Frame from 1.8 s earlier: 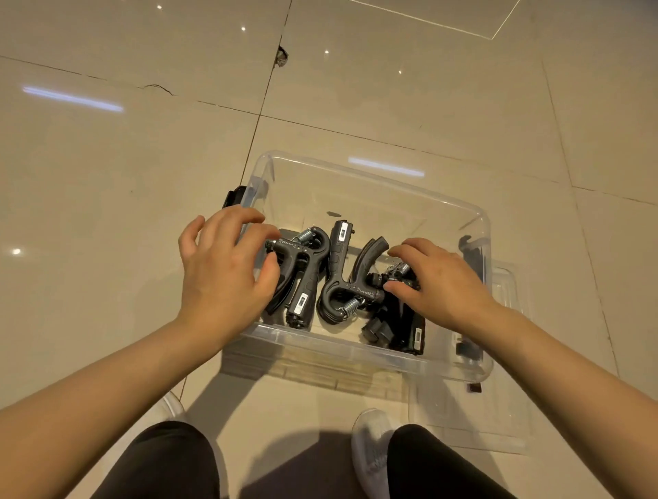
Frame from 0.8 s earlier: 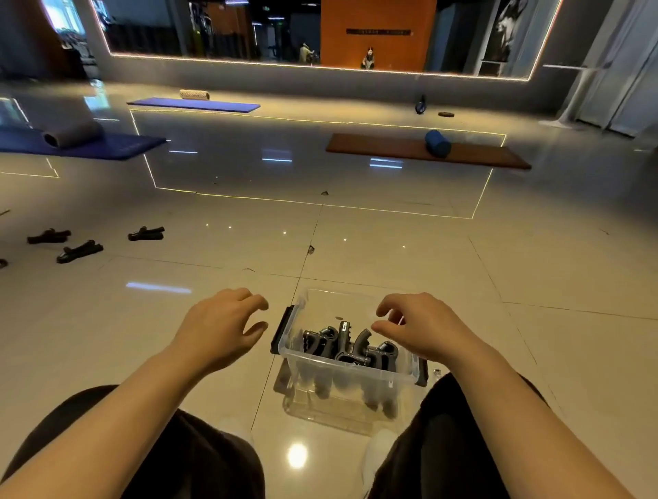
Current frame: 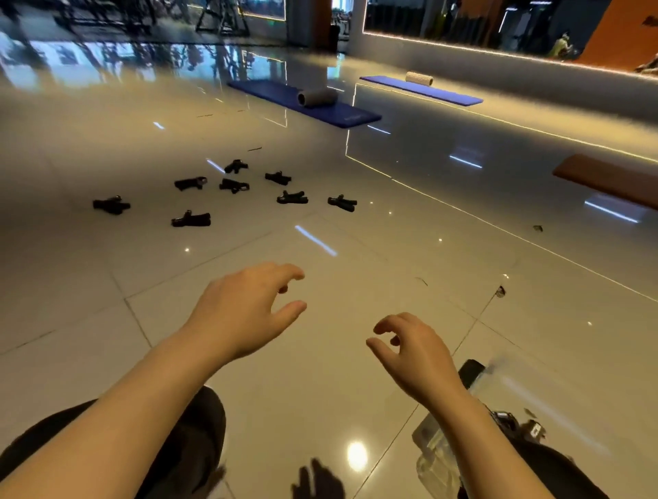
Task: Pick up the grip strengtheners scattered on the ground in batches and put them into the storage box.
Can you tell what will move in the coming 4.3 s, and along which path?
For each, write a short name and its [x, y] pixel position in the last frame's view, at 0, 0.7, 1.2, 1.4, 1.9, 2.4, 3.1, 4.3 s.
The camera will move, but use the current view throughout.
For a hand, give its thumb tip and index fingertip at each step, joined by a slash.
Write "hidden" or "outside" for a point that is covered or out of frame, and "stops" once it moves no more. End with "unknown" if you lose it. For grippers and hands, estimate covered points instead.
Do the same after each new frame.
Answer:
black grip strengthener: [342, 203] [342, 203] [342, 203] [342, 203] [342, 203] [342, 203] [339, 204] [324, 228]
black grip strengthener: [292, 198] [292, 198] [292, 198] [292, 198] [292, 198] [292, 198] [292, 198] [283, 224]
left hand: [309, 297]/[309, 264] [227, 229]/[224, 212] [279, 197]/[278, 192] [305, 170]/[304, 165] [267, 154]/[269, 150] [280, 164]/[284, 156] [305, 202]/[302, 194] [301, 224]/[301, 212]
right hand: [364, 333]/[369, 325] [284, 242]/[292, 237] [345, 196]/[349, 188] [351, 174]/[354, 165] [327, 162]/[328, 153] [321, 156]/[323, 150] [337, 205]/[340, 205] [336, 226]/[331, 214]

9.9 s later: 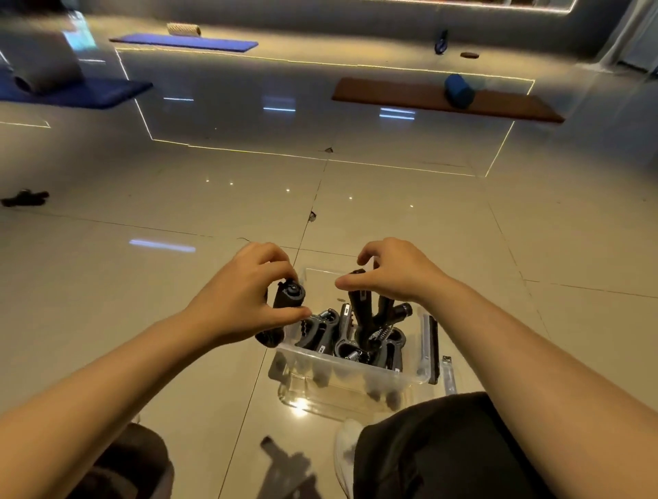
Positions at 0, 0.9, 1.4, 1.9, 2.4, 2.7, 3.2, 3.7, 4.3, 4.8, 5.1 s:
black grip strengthener: [372, 312] [393, 323] [377, 342] [380, 346] stops
black grip strengthener: [284, 307] [315, 333] [310, 340] [310, 341] [311, 332] [325, 325] [349, 319] [347, 326] [347, 335] stops
left hand: [310, 313]/[299, 286] [327, 345]/[318, 329] [322, 345]/[312, 329] [323, 343]/[312, 327] [328, 336]/[314, 303] [341, 328]/[327, 287] [311, 326]/[306, 306] [312, 328]/[306, 311] stops
right hand: [333, 279]/[355, 260] [410, 360]/[386, 330] [380, 373]/[360, 357] [372, 367]/[359, 361] [336, 343]/[324, 319] [331, 333]/[320, 313] [346, 310]/[344, 285] [340, 300]/[341, 284] [353, 348]/[344, 312] [355, 342]/[344, 315] [356, 341]/[344, 312]

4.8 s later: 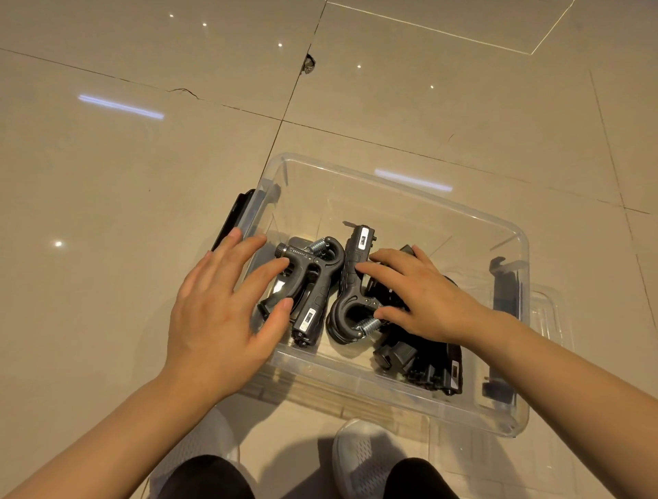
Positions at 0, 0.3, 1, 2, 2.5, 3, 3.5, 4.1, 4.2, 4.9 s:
right hand: [372, 309]/[355, 258] [373, 308]/[356, 252] [403, 338]/[402, 278] unknown

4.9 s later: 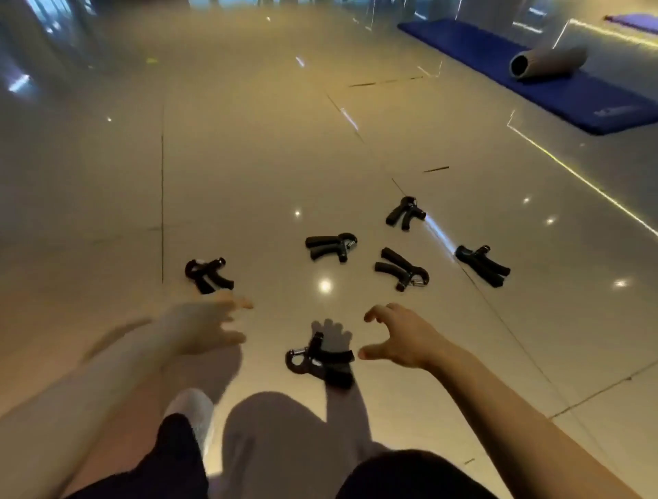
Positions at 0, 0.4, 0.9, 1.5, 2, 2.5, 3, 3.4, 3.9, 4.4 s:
black grip strengthener: [319, 362] [319, 362] [316, 370] [315, 362] [391, 401] hidden hidden hidden hidden hidden
black grip strengthener: [208, 275] [208, 275] [208, 275] [226, 305] [310, 314] hidden hidden hidden hidden hidden
left hand: [244, 329]/[247, 297] [232, 322]/[232, 295] [229, 326]/[225, 302] [241, 322]/[268, 303] [301, 339]/[331, 301] unknown
right hand: [355, 352]/[361, 315] [333, 392]/[332, 348] [346, 397]/[341, 361] [325, 378]/[329, 349] [376, 396]/[404, 375] unknown

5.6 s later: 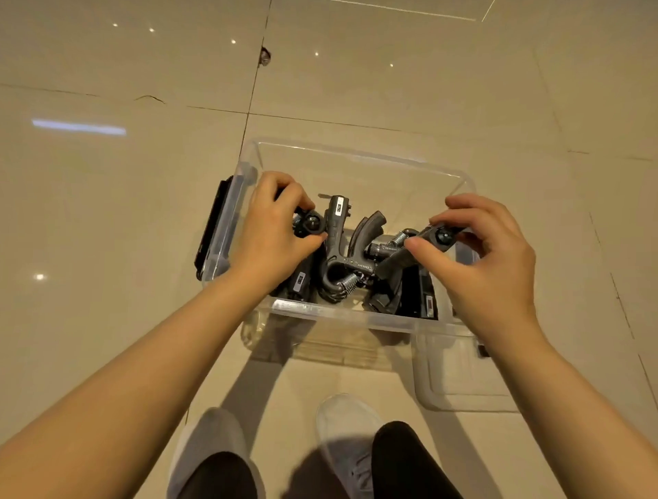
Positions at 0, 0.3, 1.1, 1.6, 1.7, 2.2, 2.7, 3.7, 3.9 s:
black grip strengthener: [419, 250] [393, 258] [393, 258] [423, 230] [427, 236] [401, 266] [400, 267] hidden hidden
black grip strengthener: [301, 226] [300, 225] [295, 247] stops
left hand: [321, 234]/[306, 210] [322, 230]/[303, 205] [313, 297]/[316, 236] [312, 278]/[318, 237] [319, 276]/[314, 239] [298, 264]/[290, 249] [298, 266]/[291, 256] unknown
right hand: [409, 241]/[428, 223] [382, 251]/[401, 232] [383, 255]/[401, 236] [402, 240]/[418, 216] [412, 252]/[419, 226] [393, 297]/[368, 276] [376, 306]/[368, 276] unknown

